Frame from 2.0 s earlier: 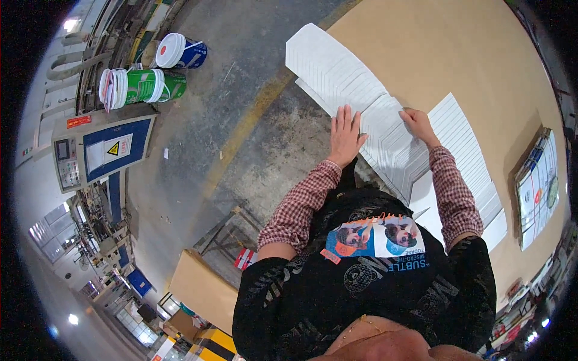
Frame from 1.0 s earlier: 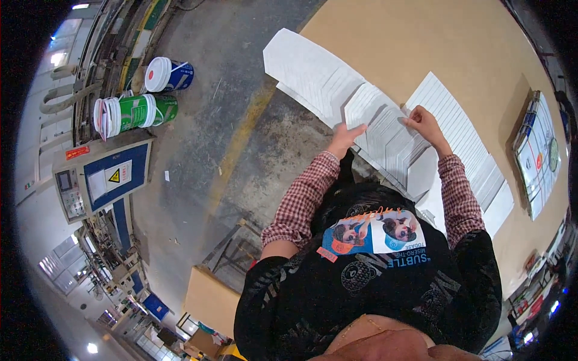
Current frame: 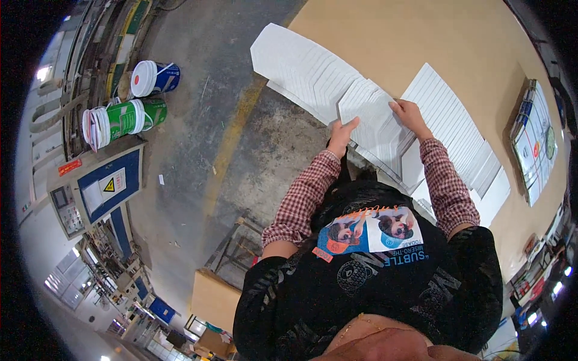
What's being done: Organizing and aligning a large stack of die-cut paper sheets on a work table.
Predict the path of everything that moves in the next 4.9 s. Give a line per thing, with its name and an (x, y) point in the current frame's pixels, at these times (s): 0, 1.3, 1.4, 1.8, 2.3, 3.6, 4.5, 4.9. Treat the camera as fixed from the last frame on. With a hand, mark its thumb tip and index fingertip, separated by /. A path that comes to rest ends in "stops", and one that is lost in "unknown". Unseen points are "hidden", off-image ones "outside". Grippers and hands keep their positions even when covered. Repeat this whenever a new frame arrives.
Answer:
fanned stack of white die-cut sheets: (376, 122) (405, 159) (405, 154) (405, 158) (401, 159) (413, 158) stops
left hand: (361, 119)/(357, 119) (361, 152)/(363, 144) (371, 144)/(368, 140) (371, 144)/(369, 139) (370, 143)/(365, 135) stops
right hand: (390, 102)/(397, 107) (466, 208)/(472, 206) (475, 196)/(482, 191) (475, 144)/(482, 136) (475, 148)/(484, 142) (461, 217)/(471, 210) stops

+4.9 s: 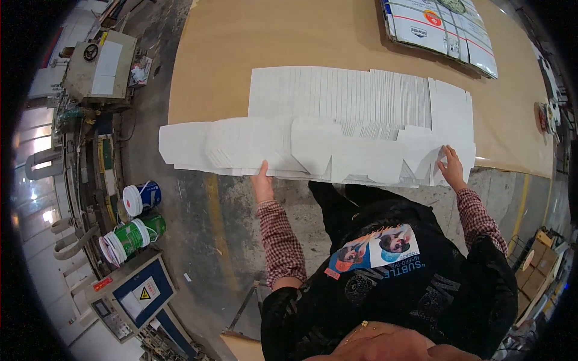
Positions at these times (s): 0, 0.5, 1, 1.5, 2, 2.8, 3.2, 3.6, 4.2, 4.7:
fanned stack of white die-cut sheets: (321, 148) (322, 150) (324, 146) (321, 147) (319, 147) (304, 139) (298, 137) (264, 139) (272, 140) (271, 141)
left hand: (266, 159)/(266, 158) (263, 162)/(256, 163) (273, 161)/(268, 157) (270, 162)/(259, 159) (265, 164)/(265, 162) (283, 158)/(293, 172) (282, 159)/(295, 172) (256, 167)/(250, 160) (262, 160)/(242, 149) (263, 161)/(246, 149)
right hand: (440, 162)/(445, 146) (443, 164)/(448, 148) (445, 167)/(451, 150) (446, 166)/(452, 150) (446, 163)/(453, 147) (444, 130)/(445, 112) (357, 100)/(350, 83) (250, 110)/(241, 108) (268, 111)/(277, 113) (262, 111)/(272, 109)

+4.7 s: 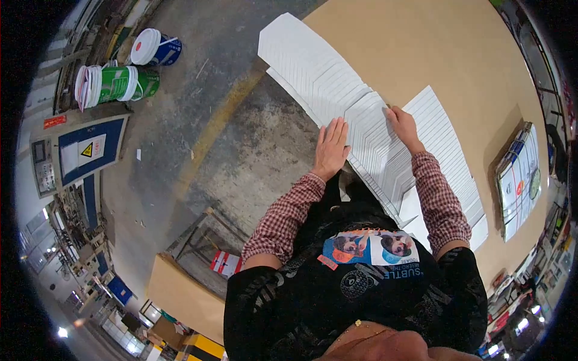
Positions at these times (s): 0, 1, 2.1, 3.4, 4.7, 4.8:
fanned stack of white die-cut sheets: (372, 140) (373, 145) (373, 148) (400, 181) (410, 202) (408, 201)
left hand: (349, 147)/(346, 124) (350, 146)/(344, 122) (351, 147)/(349, 122) (352, 113)/(360, 118) (388, 197)/(380, 178) (384, 195)/(378, 178)
right hand: (388, 110)/(392, 115) (384, 118)/(392, 124) (387, 125)/(392, 132) (449, 237)/(455, 233) (435, 261)/(442, 258) (435, 260)/(442, 256)

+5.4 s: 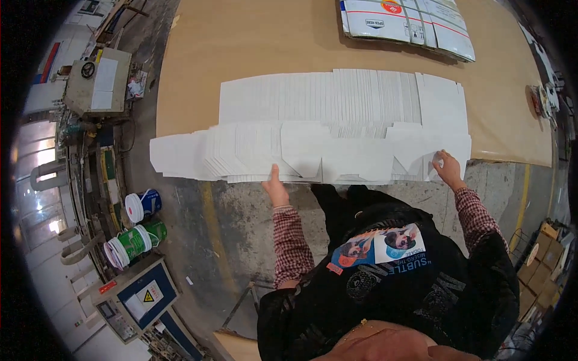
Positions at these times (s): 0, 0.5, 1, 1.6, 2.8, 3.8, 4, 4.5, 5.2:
fanned stack of white die-cut sheets: (318, 152) (317, 150) (317, 148) (320, 150) (320, 149) (310, 149) (292, 153) (284, 142) (268, 146)
left hand: (274, 166)/(268, 165) (277, 166)/(267, 164) (275, 166)/(269, 164) (261, 164)/(264, 163) (258, 167)/(264, 175) (264, 172)/(275, 184) (275, 167)/(286, 180) (285, 160)/(303, 162) (268, 176)/(278, 178)
right hand: (435, 164)/(439, 154) (439, 164)/(443, 154) (441, 163)/(445, 154) (443, 163)/(446, 152) (445, 162)/(450, 152) (428, 139)/(431, 126) (393, 114)/(390, 99) (295, 118)/(284, 106) (238, 121)/(233, 118)

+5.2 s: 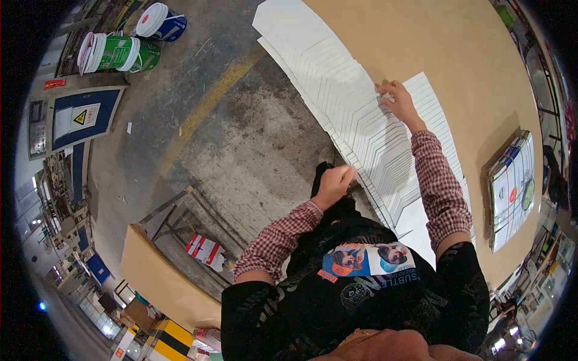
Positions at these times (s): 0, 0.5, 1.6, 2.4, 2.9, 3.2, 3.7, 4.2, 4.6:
left hand: (355, 173)/(355, 178) (355, 150)/(350, 124) (355, 147)/(352, 123) (355, 148)/(354, 126) (359, 153)/(355, 130) (359, 153)/(354, 130) (355, 154)/(353, 130) (359, 158)/(355, 134) (359, 158)/(355, 133)
right hand: (383, 99)/(383, 90) (382, 103)/(389, 111) (398, 125)/(399, 135) (399, 125)/(402, 127) (405, 135)/(412, 135) (403, 129)/(409, 141) (393, 131)/(399, 140) (406, 135)/(411, 141) (396, 132)/(400, 140)

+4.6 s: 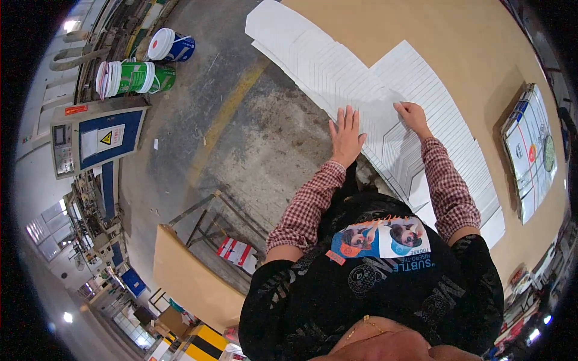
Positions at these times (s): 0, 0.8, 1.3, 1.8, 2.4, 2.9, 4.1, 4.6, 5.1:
fanned stack of white die-cut sheets: (384, 134) (389, 137) (389, 139) (390, 141) (390, 136) (389, 141) (392, 141) stops
right hand: (396, 104)/(404, 113) (402, 109)/(404, 113) (404, 112)/(409, 115) (401, 117)/(410, 125) (406, 110)/(415, 116) (401, 114)/(412, 123) (403, 119)/(414, 125) (407, 122)/(418, 132) (405, 123)/(414, 128)

